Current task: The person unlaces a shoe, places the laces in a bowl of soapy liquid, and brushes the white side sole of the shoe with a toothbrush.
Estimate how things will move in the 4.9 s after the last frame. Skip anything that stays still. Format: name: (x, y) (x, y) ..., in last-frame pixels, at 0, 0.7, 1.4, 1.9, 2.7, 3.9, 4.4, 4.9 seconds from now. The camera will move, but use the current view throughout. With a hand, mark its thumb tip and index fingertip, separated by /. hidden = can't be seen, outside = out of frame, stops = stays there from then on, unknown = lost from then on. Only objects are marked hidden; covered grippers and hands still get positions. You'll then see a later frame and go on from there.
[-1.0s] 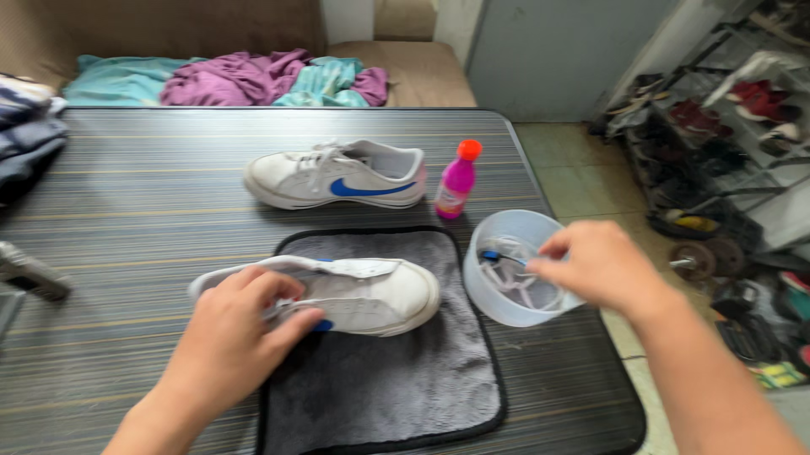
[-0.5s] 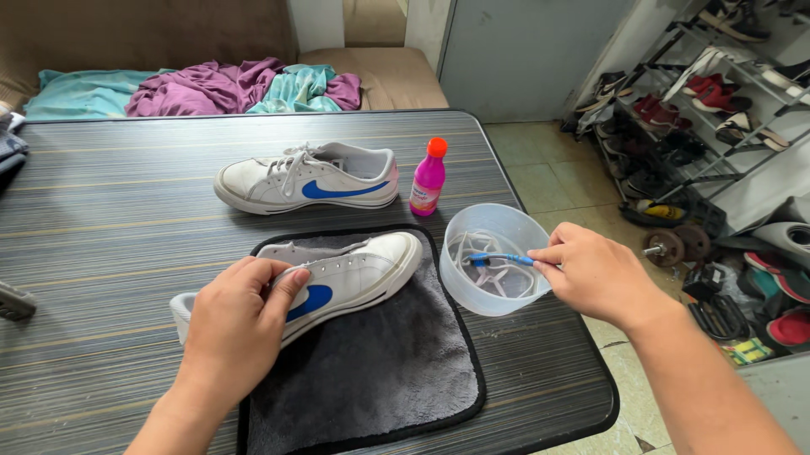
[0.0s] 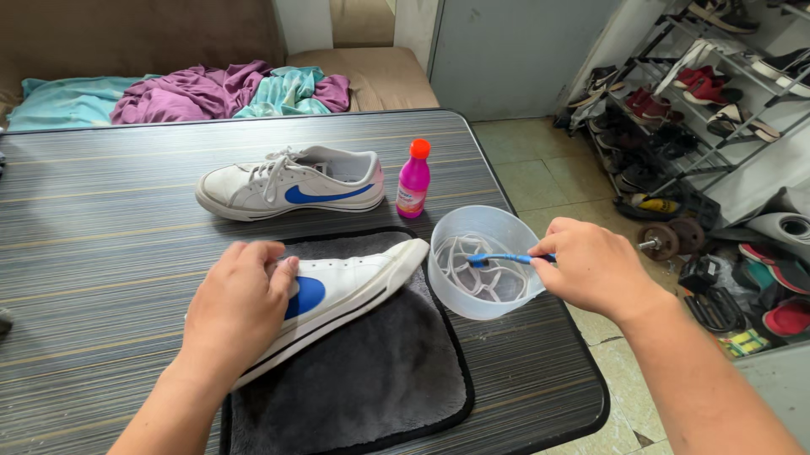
blue toothbrush: (516, 258) (512, 269) (508, 267) (506, 270) (467, 302) (314, 366) (309, 371) (343, 340)
left hand: (293, 256)/(281, 251) (415, 308)/(421, 245) (254, 281)/(258, 299) (237, 305)/(249, 315) (244, 318)/(249, 313) (241, 309)/(252, 305) stops
right hand: (534, 264)/(535, 260) (528, 276)/(525, 270) (526, 275)/(530, 269) (525, 278)/(527, 272) (488, 334)/(493, 317) (341, 403)/(335, 385) (337, 407)/(331, 387) (374, 372)/(363, 355)

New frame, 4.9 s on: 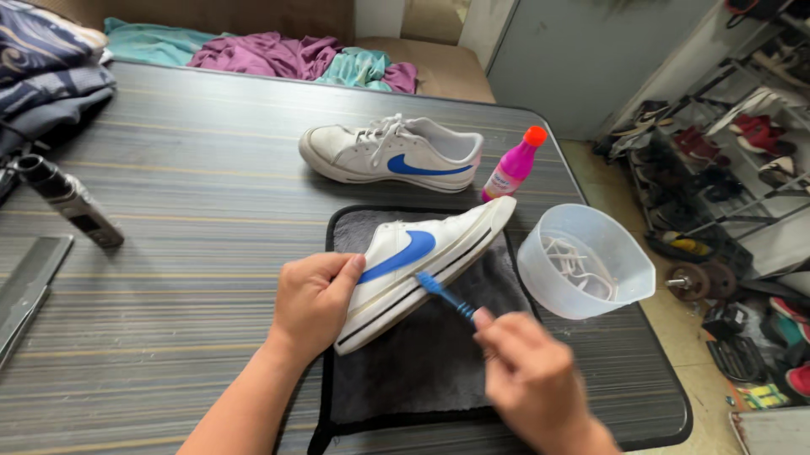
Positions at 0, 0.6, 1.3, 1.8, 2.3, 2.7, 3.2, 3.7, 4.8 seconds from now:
blue toothbrush: (458, 305) (515, 258) (513, 265) (484, 291) (451, 304) (412, 336) (413, 337) (429, 322) (468, 302)
right hand: (487, 340)/(480, 321) (536, 293)/(531, 274) (532, 295)/(532, 287) (502, 318)/(502, 319) (477, 336)/(472, 336) (442, 375)/(432, 358) (442, 369)/(431, 352) (455, 352)/(444, 339) (481, 330)/(479, 315)

